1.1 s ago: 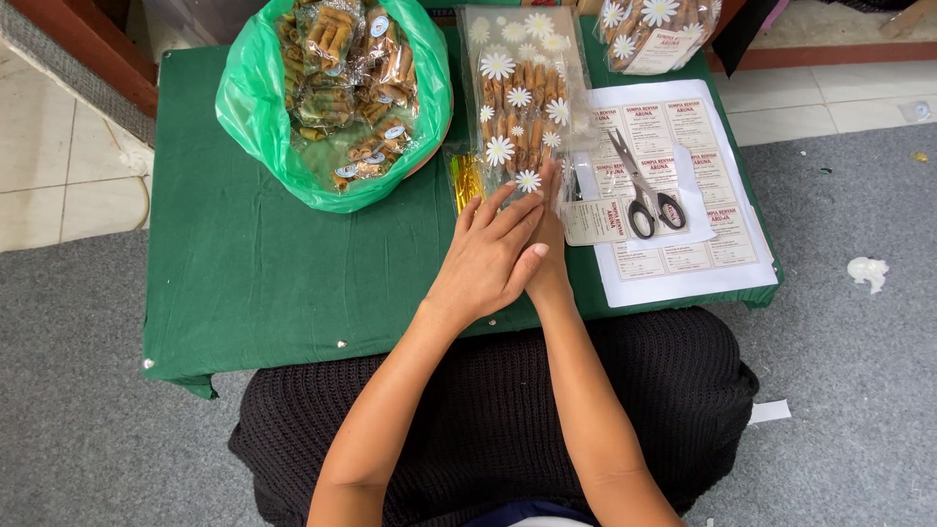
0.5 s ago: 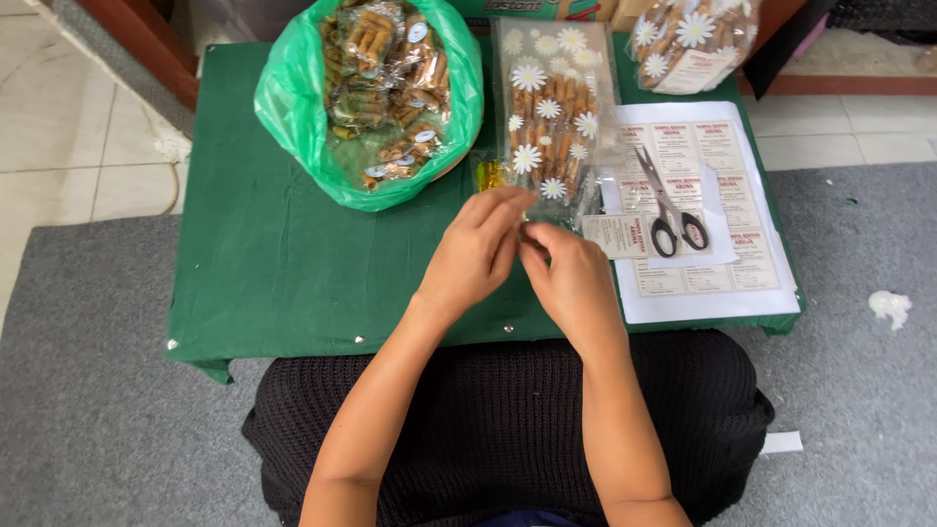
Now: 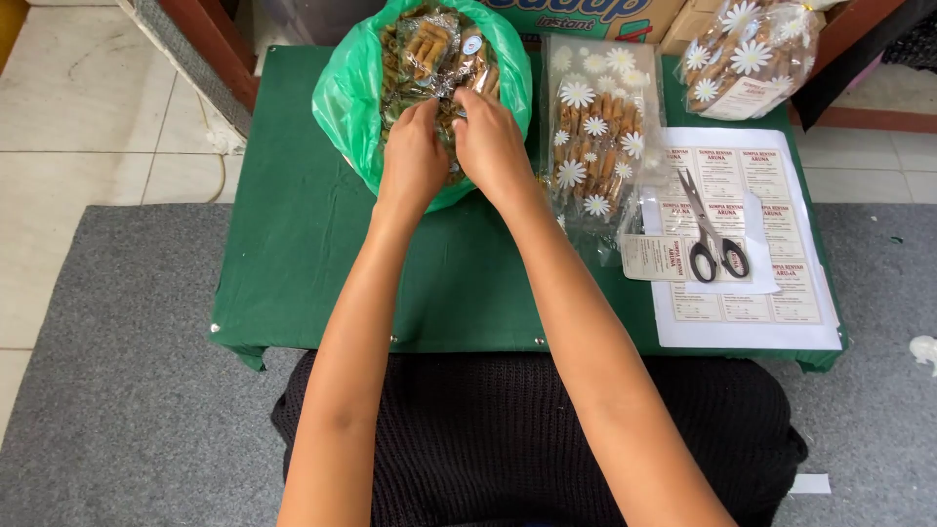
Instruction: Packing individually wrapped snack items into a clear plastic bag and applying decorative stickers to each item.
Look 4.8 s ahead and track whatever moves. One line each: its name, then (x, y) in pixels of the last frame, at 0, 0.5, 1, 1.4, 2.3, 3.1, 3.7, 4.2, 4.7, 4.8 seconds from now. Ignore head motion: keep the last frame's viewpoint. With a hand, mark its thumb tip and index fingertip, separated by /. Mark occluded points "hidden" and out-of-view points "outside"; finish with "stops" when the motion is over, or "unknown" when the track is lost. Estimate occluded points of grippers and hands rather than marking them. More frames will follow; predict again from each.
small clear packet of snack rolls: (468, 57) (465, 50) (471, 72) (504, 104) (604, 284) (609, 290) (617, 277) hidden hidden hidden
left hand: (428, 132)/(435, 99) (423, 125)/(432, 120) (438, 99)/(428, 67) (467, 117)/(466, 100) (590, 291)/(598, 271) (590, 279)/(606, 277) (606, 282)/(621, 257) (634, 273)/(645, 243) (648, 276)/(648, 240) (650, 278)/(646, 241)
right hand: (457, 120)/(456, 94) (478, 79)/(464, 58) (505, 66)/(493, 62) (535, 103)/(523, 94) (610, 296)/(643, 276) (588, 330)/(596, 302) (568, 325)/(604, 289) (556, 302)/(607, 259) (547, 285)/(582, 255) (554, 280)/(571, 269)

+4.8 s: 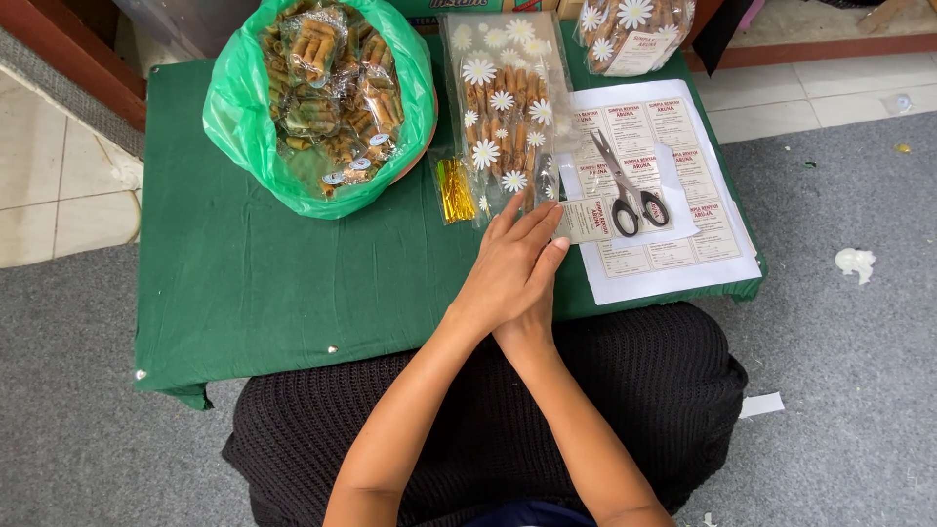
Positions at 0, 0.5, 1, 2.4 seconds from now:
right hand: (485, 263)/(500, 249) (482, 264)/(493, 249) (530, 282)/(536, 268) (485, 256)/(483, 235)

